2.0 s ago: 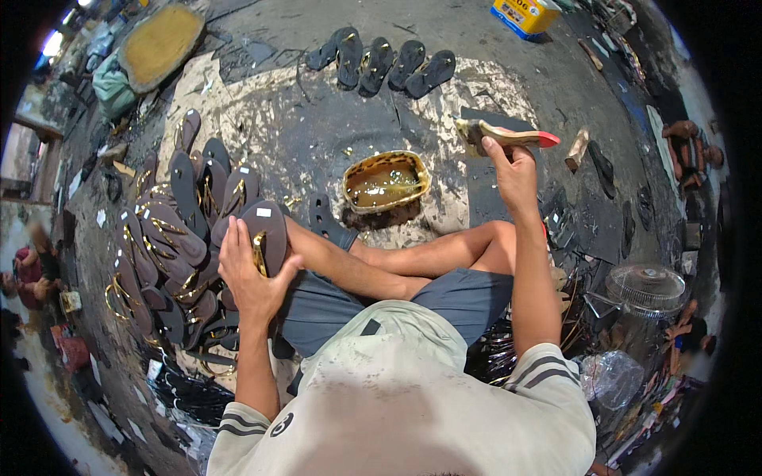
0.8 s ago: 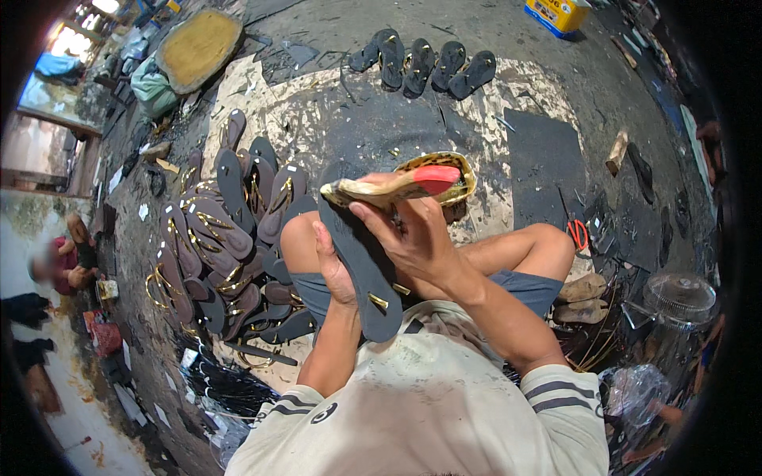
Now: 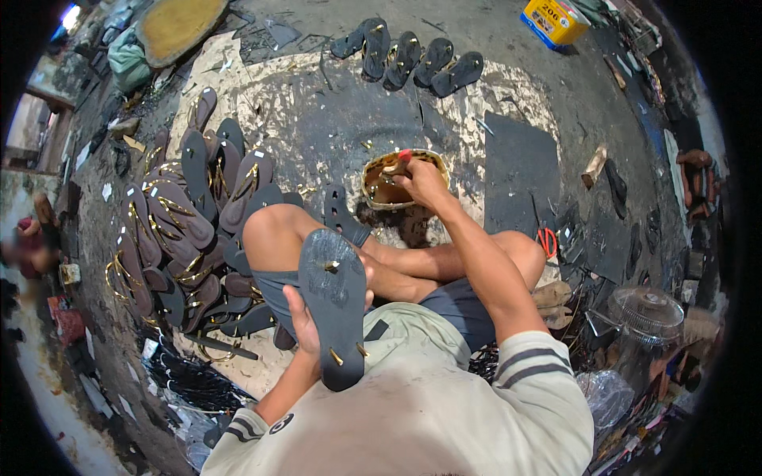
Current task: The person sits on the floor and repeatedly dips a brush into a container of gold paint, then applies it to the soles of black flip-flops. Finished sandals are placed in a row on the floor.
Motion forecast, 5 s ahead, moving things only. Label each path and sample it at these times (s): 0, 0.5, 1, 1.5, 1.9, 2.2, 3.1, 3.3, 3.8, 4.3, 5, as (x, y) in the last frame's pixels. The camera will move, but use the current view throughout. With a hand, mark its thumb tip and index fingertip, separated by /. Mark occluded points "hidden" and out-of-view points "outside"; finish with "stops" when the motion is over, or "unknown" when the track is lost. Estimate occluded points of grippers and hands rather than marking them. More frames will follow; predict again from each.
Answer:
wooden brush with red tip: (398, 167) (521, 141) (401, 234) (396, 153) (579, 237) (575, 223) (463, 183) (548, 140) (351, 173) (362, 156) (397, 168)
flip-flop with gold straps: (333, 307) (326, 189) (369, 167) (417, 189) (486, 146) (491, 86) stops
flip-flop with gold straps: (246, 190) (246, 190) (246, 190) (246, 190) (246, 190) (253, 203) (274, 239) (270, 235) (314, 245) (319, 245) (336, 310)
left hand: (284, 283)/(343, 257) (283, 184)/(328, 166) (293, 155)/(350, 136) (323, 157)/(383, 151) (447, 112)/(462, 124) (370, 80)/(365, 70) (291, 261)/(250, 216) (288, 259)/(240, 204) (256, 227)/(302, 190) (252, 228)/(297, 186) (287, 291)/(343, 270)
right hand: (398, 178)/(407, 174) (491, 153)/(490, 147) (376, 239)/(378, 219) (373, 215)/(373, 186) (544, 227)/(548, 208) (555, 221)/(554, 210) (472, 183)/(477, 175) (526, 141)/(524, 138) (318, 199)/(329, 169) (329, 190)/(336, 166) (403, 180)/(408, 173)

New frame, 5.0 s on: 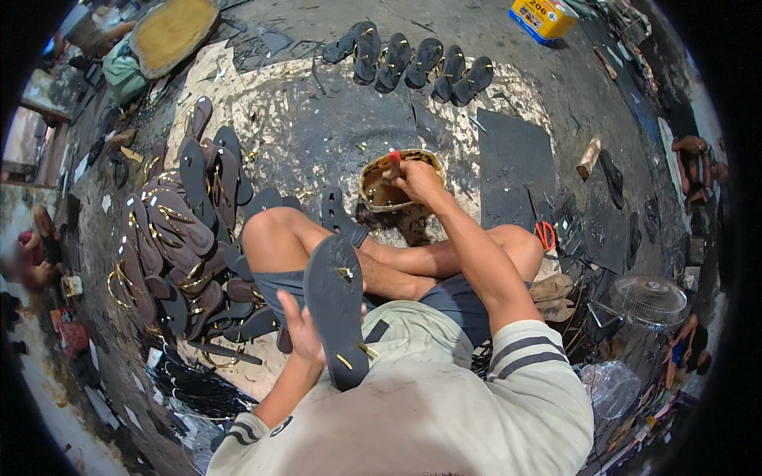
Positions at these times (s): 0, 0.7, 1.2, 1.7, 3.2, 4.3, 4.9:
wooden brush with red tip: (393, 168) (397, 176) (368, 156) (378, 196) (398, 166) (365, 188) (380, 167)
flip-flop with gold straps: (337, 309) (333, 179) (358, 195) (319, 176) (451, 81) stops
flip-flop with gold straps: (182, 221) (182, 221) (182, 221) (182, 221) (252, 251) (325, 255) (337, 250)
left hand: (288, 291)/(342, 269) (290, 172)/(338, 156) (297, 173)/(338, 156) (279, 162)/(329, 148) (235, 251)/(228, 235) (265, 232)/(305, 198) (277, 223)/(322, 192)
right hand: (400, 180)/(403, 172) (366, 205)/(371, 181) (353, 205)/(346, 188) (352, 221)/(348, 196) (403, 175)/(407, 166) (329, 215)/(333, 189) (351, 198)/(354, 172)

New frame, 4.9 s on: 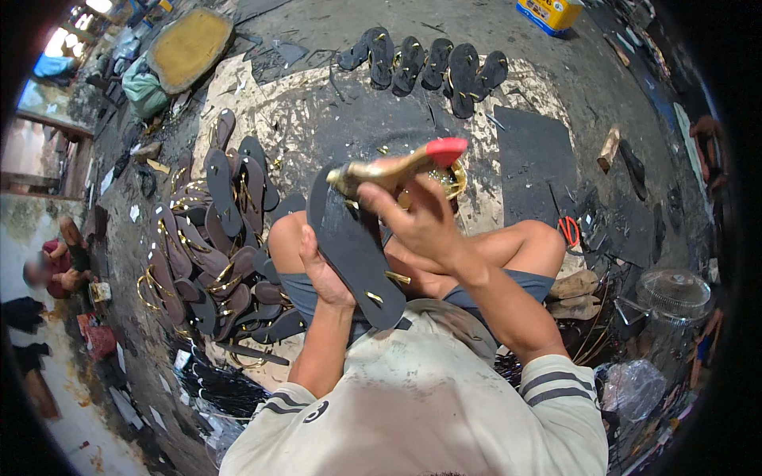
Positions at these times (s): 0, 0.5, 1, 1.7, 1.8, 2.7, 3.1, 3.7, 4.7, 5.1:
wooden brush with red tip: (395, 168) (421, 163) (494, 157) (399, 220) (399, 210) (554, 186) (454, 156) (512, 169) (418, 148) (401, 164)
flip-flop with gold straps: (356, 248) (359, 302) (364, 187) (376, 176) (377, 182) (414, 68) stops
flip-flop with gold straps: hidden hidden hidden hidden hidden hidden hidden (293, 249) (340, 258) (354, 254)
left hand: (301, 224)/(342, 194) (312, 298)/(363, 278) (324, 180)/(361, 171) (339, 161)/(393, 158) (334, 164)/(383, 155) (298, 95)/(274, 92) (219, 193)/(204, 185) (301, 262)/(269, 227) (276, 242)/(327, 205) (285, 234)/(338, 200)
right hand: (369, 198)/(372, 174) (419, 170)/(426, 162) (467, 167)/(457, 165) (384, 225)/(374, 206) (386, 211)/(376, 191) (539, 188)/(534, 185) (443, 167)/(449, 167) (503, 177)/(510, 170) (377, 177)/(379, 159) (369, 201)/(372, 177)

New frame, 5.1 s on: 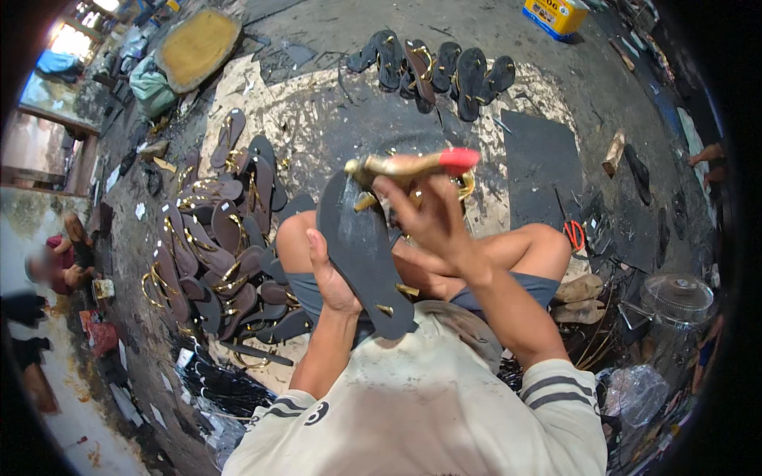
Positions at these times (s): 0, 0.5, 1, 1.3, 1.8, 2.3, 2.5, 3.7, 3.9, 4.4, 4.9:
wooden brush with red tip: (411, 165) (443, 158) (444, 185) (423, 197) (415, 196) (619, 226) (631, 195) (484, 154) (536, 139) (402, 178) (416, 197)
flip-flop with gold straps: (364, 253) (371, 306) (369, 176) (362, 169) (386, 181) (496, 159) (497, 114) (529, 107) stops
flip-flop with gold straps: hidden hidden hidden hidden hidden hidden hidden (298, 243) (271, 220) (372, 252) (377, 248)
left hand: (295, 232)/(348, 199) (331, 296)/(376, 281) (333, 169)/(366, 160) (325, 154)/(369, 143) (348, 158)/(391, 146) (477, 121)/(494, 130) (475, 78)/(475, 90) (319, 260)/(288, 222) (299, 237)/(273, 205) (321, 217)/(370, 194) (323, 215)/(382, 194)
right hand: (378, 201)/(382, 178) (436, 173)/(441, 163) (429, 187)/(426, 177) (398, 215)/(400, 196) (405, 209)/(398, 191) (586, 219)/(594, 203) (620, 199)/(625, 179) (474, 169)/(476, 160) (519, 155)/(519, 156) (376, 205)/(378, 186) (391, 209)/(389, 190)

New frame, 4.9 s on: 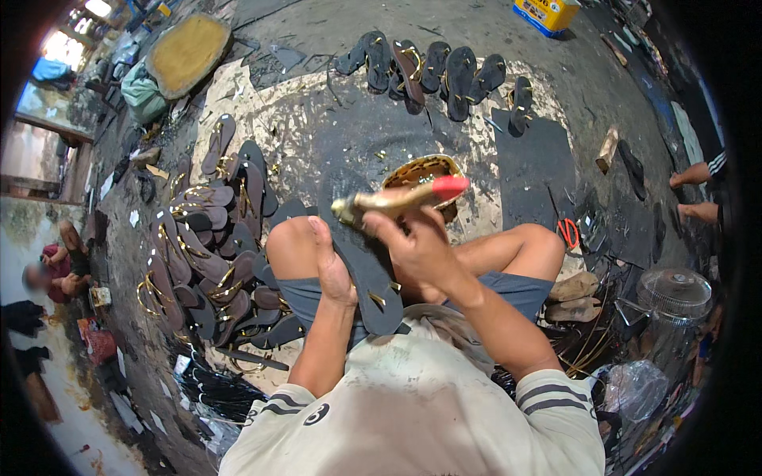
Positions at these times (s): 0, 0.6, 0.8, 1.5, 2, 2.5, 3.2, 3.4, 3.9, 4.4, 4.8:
wooden brush with red tip: (399, 199) (469, 145) (504, 154) (390, 156) (402, 252) (575, 199) (417, 179) (470, 156) (471, 141) (373, 192) (383, 192)
flip-flop with gold straps: (361, 252) (359, 283) (337, 226) (366, 191) (384, 174) (494, 98) stops
flip-flop with gold straps: hidden hidden hidden hidden hidden hidden (226, 232) (287, 242) (310, 255) (330, 254) (343, 257)
left hand: (306, 221)/(365, 197) (328, 287)/(373, 270) (307, 221)/(354, 203) (315, 180)/(360, 157) (364, 151)/(418, 158) (386, 90)/(375, 80) (217, 229)/(208, 213) (292, 265)/(273, 237) (271, 234)/(304, 216) (270, 237)/(318, 198) (278, 235)/(330, 200)
right hand: (373, 213)/(371, 193) (449, 162)/(450, 152) (478, 169)/(482, 166) (370, 195)/(365, 178) (395, 269)/(392, 250) (555, 201)/(555, 189) (427, 187)/(428, 177) (461, 173)/(463, 163) (439, 151)/(433, 144) (341, 221)/(343, 194) (356, 213)/(357, 188)

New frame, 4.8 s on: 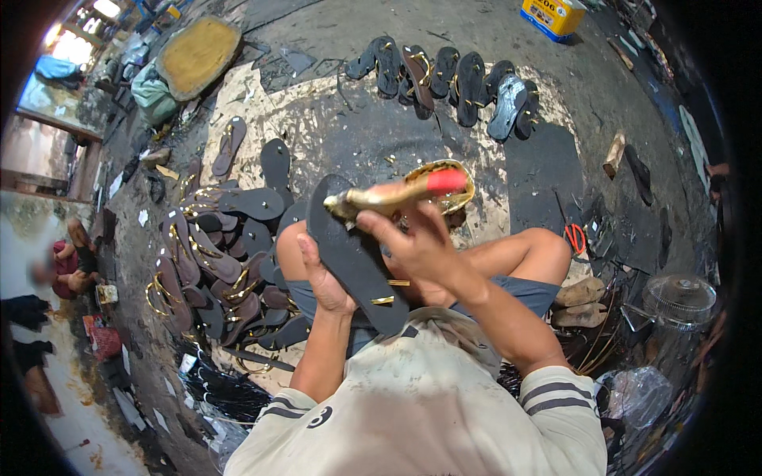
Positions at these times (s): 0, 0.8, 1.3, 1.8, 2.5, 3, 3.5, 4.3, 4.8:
wooden brush with red tip: (395, 194) (497, 175) (410, 218) (389, 203) (572, 181) (500, 164) (453, 164) (377, 179) (378, 170)
flip-flop with gold straps: (356, 256) (347, 234) (346, 183) (380, 192) (435, 71) stops
flip-flop with gold straps: (248, 203) (248, 203) (248, 203) (248, 203) (248, 203) (252, 197) (287, 263) (340, 257) (348, 247)
left hand: (291, 234)/(343, 200) (314, 236)/(361, 221) (314, 175)/(360, 161) (330, 173)/(382, 162) (371, 77)/(366, 76) (245, 215)/(251, 188) (259, 261)/(258, 235) (287, 242)/(322, 210) (290, 232)/(324, 196)
right hand: (369, 213)/(370, 189) (496, 185)/(503, 179) (392, 230)/(390, 210) (377, 219)/(369, 202) (545, 190)/(553, 171) (486, 172)/(485, 165) (443, 179)/(446, 170) (351, 210)/(353, 188) (355, 202)/(358, 174)

